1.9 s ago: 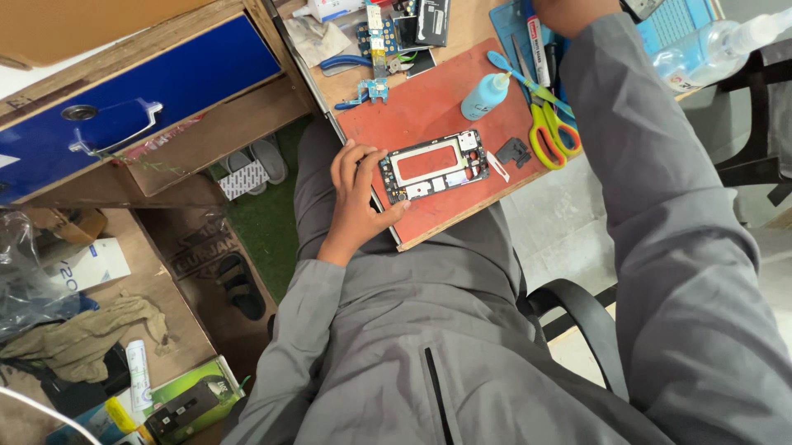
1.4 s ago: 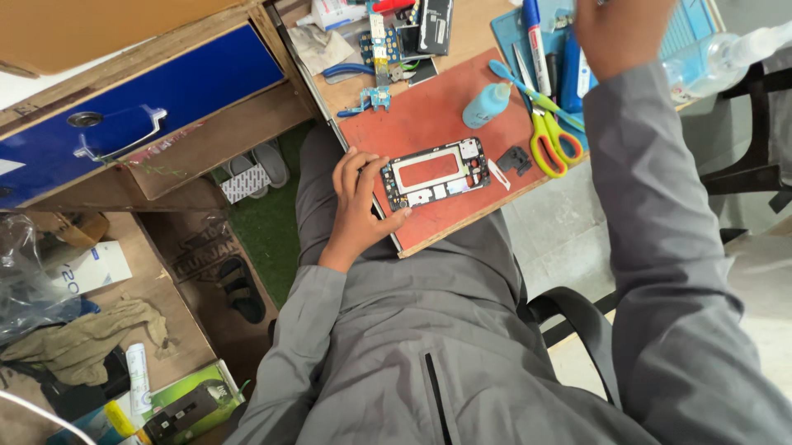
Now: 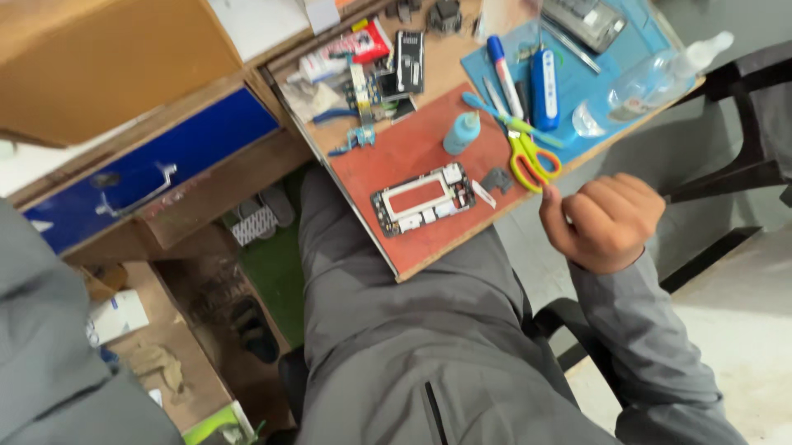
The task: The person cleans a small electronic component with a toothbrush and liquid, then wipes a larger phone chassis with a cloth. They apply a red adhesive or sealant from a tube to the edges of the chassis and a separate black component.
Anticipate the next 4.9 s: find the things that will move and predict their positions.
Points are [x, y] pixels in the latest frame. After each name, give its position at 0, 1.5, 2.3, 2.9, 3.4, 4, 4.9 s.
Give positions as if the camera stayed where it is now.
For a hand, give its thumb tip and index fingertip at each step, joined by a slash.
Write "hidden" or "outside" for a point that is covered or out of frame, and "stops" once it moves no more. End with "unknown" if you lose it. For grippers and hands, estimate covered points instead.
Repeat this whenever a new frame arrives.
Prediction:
pink cloth: hidden [433, 164] [409, 174] [383, 179] [390, 200] [419, 169] [424, 195]
right hand: [549, 189]/[580, 224] [409, 210]/[414, 176] [411, 209]/[415, 179] [389, 201]/[385, 186] [408, 205]/[395, 198] [445, 183]/[431, 171] [430, 199]/[432, 193]

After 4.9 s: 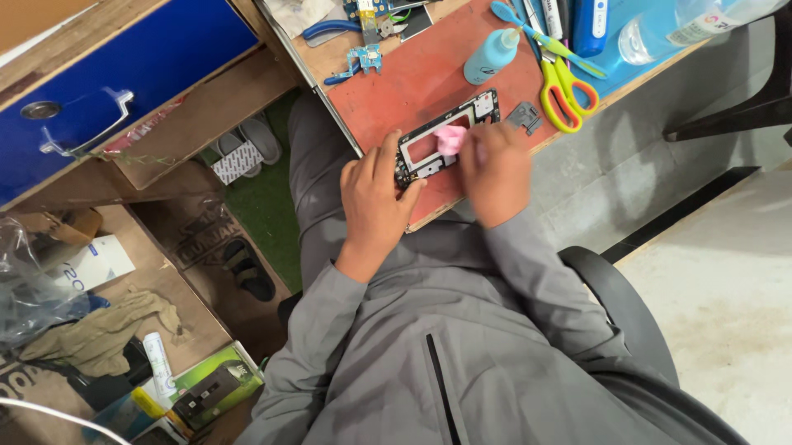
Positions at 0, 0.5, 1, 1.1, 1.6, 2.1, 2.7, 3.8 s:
phone chassis: [445, 138] [442, 135] [435, 131] [437, 133] [438, 119] [430, 128] [434, 122] [427, 134]
pink cloth: [452, 140] [440, 140] [448, 115] [445, 114] [454, 103] [463, 91] [422, 142] [439, 87]
right hand: [458, 145]/[461, 138] [453, 154]/[455, 146] [458, 102]/[462, 89] [452, 109]/[454, 89] [409, 144]/[400, 133] [477, 122]/[463, 108] [440, 175]/[426, 162] [456, 96]/[448, 81]

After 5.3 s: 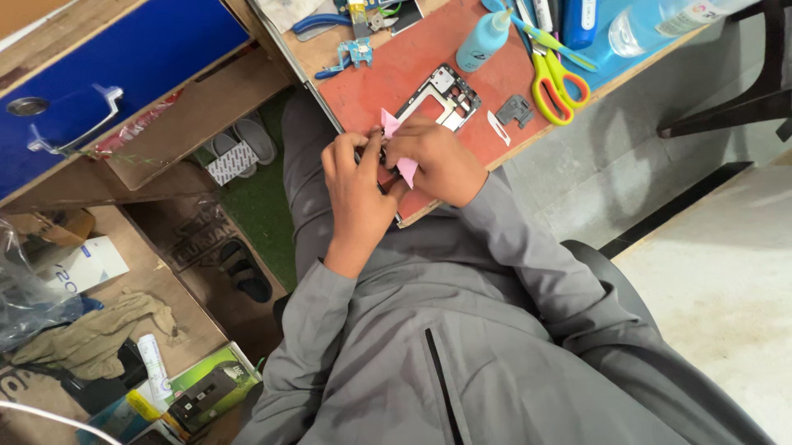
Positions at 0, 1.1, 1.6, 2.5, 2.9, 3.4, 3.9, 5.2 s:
phone chassis: [427, 116] [437, 132] [442, 128] [442, 128] [442, 128] [442, 128] [442, 128] [426, 116]
pink cloth: [398, 146] [526, 94] [529, 63] stops
red and white adhesive tube: hidden hidden outside outside outside [529, 186] [561, 204] [488, 123]
small white tube cap: hidden hidden hidden hidden hidden hidden [452, 212] [414, 175]
left hand: [404, 184]/[379, 131] [413, 186]/[386, 131] [408, 175]/[386, 127] outside outside [424, 189]/[442, 179] [450, 202]/[445, 222] [408, 170]/[402, 171]
right hand: [402, 169]/[399, 162] [543, 94]/[542, 76] [576, 104]/[583, 89] [565, 159]/[574, 167] [544, 162]/[552, 166] [525, 205]/[462, 162] [507, 223]/[499, 187] [462, 128]/[476, 103]

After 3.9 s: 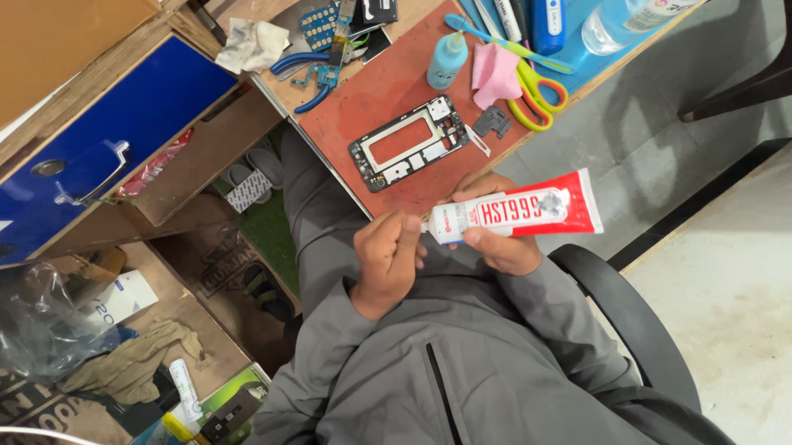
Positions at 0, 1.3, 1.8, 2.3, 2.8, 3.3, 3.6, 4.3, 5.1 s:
phone chassis: [408, 143] [392, 135] [391, 145] [388, 147] [394, 145] [395, 143] [388, 147] [386, 147] [395, 144]
red and white adhesive tube: [514, 213] [444, 137] [441, 125] [433, 129] [456, 123] [471, 118] [442, 133] [436, 133] [489, 116]
small white tube cap: [421, 226] [386, 193] stops
left hand: [416, 217]/[417, 236] [378, 188]/[375, 189] stops
right hand: [472, 234]/[463, 198] [426, 143]/[439, 118] [422, 128]/[439, 104] [419, 131]/[434, 110] [437, 122]/[454, 102] [450, 117]/[468, 97] [426, 131]/[441, 112] [421, 133]/[439, 113] [465, 111]/[485, 93]

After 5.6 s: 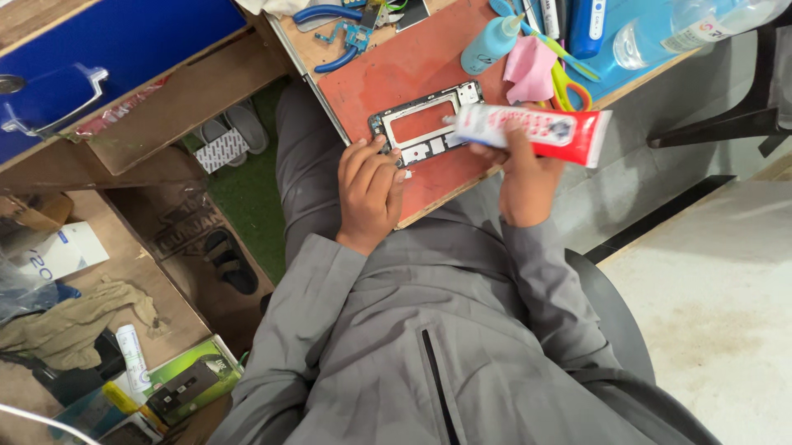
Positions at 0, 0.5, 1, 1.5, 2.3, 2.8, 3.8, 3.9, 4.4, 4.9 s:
red and white adhesive tube: [530, 131] [480, 131] [518, 115] [496, 113] [465, 112] [495, 93] [546, 147] stops
small white tube cap: [407, 174] [406, 177] [405, 176] [404, 174] [402, 174] [401, 172] [414, 148] stops
left hand: [403, 169]/[398, 169] [403, 171]/[398, 171] [401, 169]/[397, 165] [399, 168]/[398, 162] [398, 168]/[393, 169] [395, 166]/[392, 166] [413, 147]/[409, 140] stops
right hand: [515, 123]/[526, 105] [460, 133]/[465, 117] [492, 116]/[504, 98] [472, 116]/[482, 101] [443, 120]/[451, 101] [480, 90]/[488, 73] [532, 151]/[540, 117] stops

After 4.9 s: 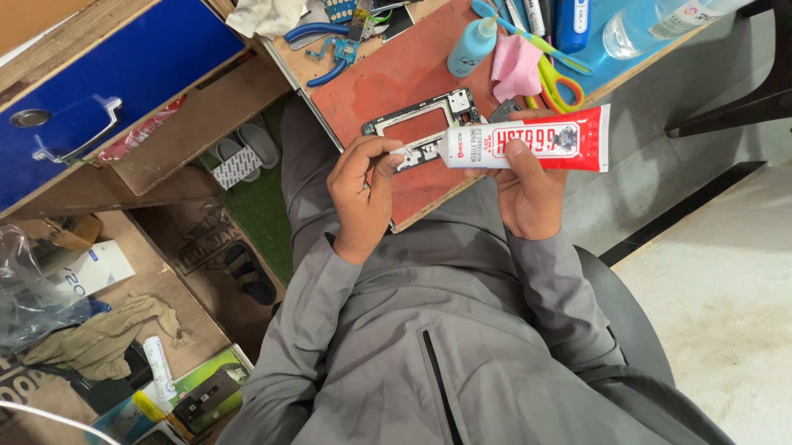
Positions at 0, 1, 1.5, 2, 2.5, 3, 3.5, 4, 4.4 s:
red and white adhesive tube: [526, 142] [631, 141] [628, 148] [591, 145] [478, 153] [527, 140] [534, 146] [505, 150] [495, 153]
small white tube cap: [397, 152] [390, 76] stops
black phone battery: hidden outside outside outside [372, 99] [382, 108] [387, 110] [393, 113] [403, 118]
right hand: [516, 145]/[518, 116] [639, 137]/[633, 104] [636, 145]/[631, 117] [584, 142]/[585, 112] [450, 159]/[470, 124] [492, 141]/[517, 112] [498, 143]/[529, 113] [472, 153]/[498, 118] [461, 155]/[488, 119]

